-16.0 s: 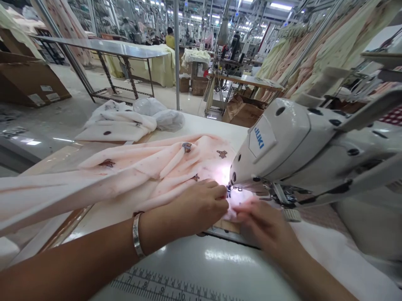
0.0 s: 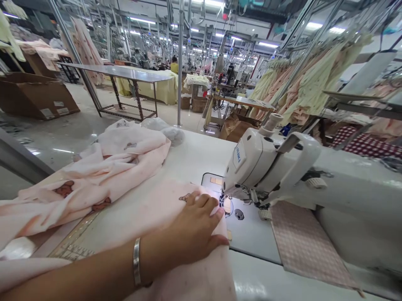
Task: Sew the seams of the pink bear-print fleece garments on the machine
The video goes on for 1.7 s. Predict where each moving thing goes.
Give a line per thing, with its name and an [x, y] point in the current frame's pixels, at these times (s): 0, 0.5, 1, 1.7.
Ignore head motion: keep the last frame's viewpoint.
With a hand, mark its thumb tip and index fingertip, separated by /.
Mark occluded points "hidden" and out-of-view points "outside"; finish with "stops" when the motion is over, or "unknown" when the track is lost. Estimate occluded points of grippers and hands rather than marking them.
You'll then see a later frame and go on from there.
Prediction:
pink bear-print fleece garment: [176, 242] [162, 250] [171, 221] [178, 217]
left hand: [229, 239]/[224, 212] [244, 283]/[243, 286] [222, 283]/[220, 262] [216, 216]/[217, 216]

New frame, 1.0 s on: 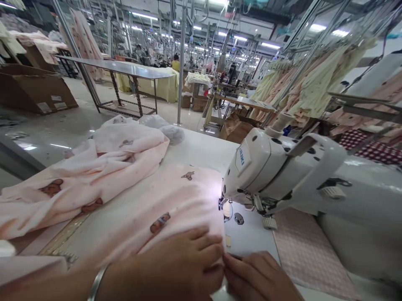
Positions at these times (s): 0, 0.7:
pink bear-print fleece garment: [166, 226] [174, 222]
left hand: [219, 297]/[218, 273] [215, 222]/[216, 221]

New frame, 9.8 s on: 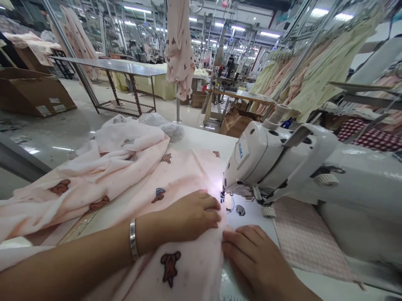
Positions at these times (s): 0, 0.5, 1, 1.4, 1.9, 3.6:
pink bear-print fleece garment: [179, 226] [187, 206] [199, 215] [153, 224] [155, 219] [190, 237]
left hand: [218, 223]/[220, 224] [219, 191]/[217, 192] [213, 223]/[221, 216] [141, 249]/[166, 212] [205, 218]/[206, 221] unknown
right hand: [233, 255]/[223, 250] [230, 216]/[223, 212] [113, 272]/[101, 239] [183, 240]/[176, 208] [232, 219]/[227, 217] [238, 214]/[243, 220]

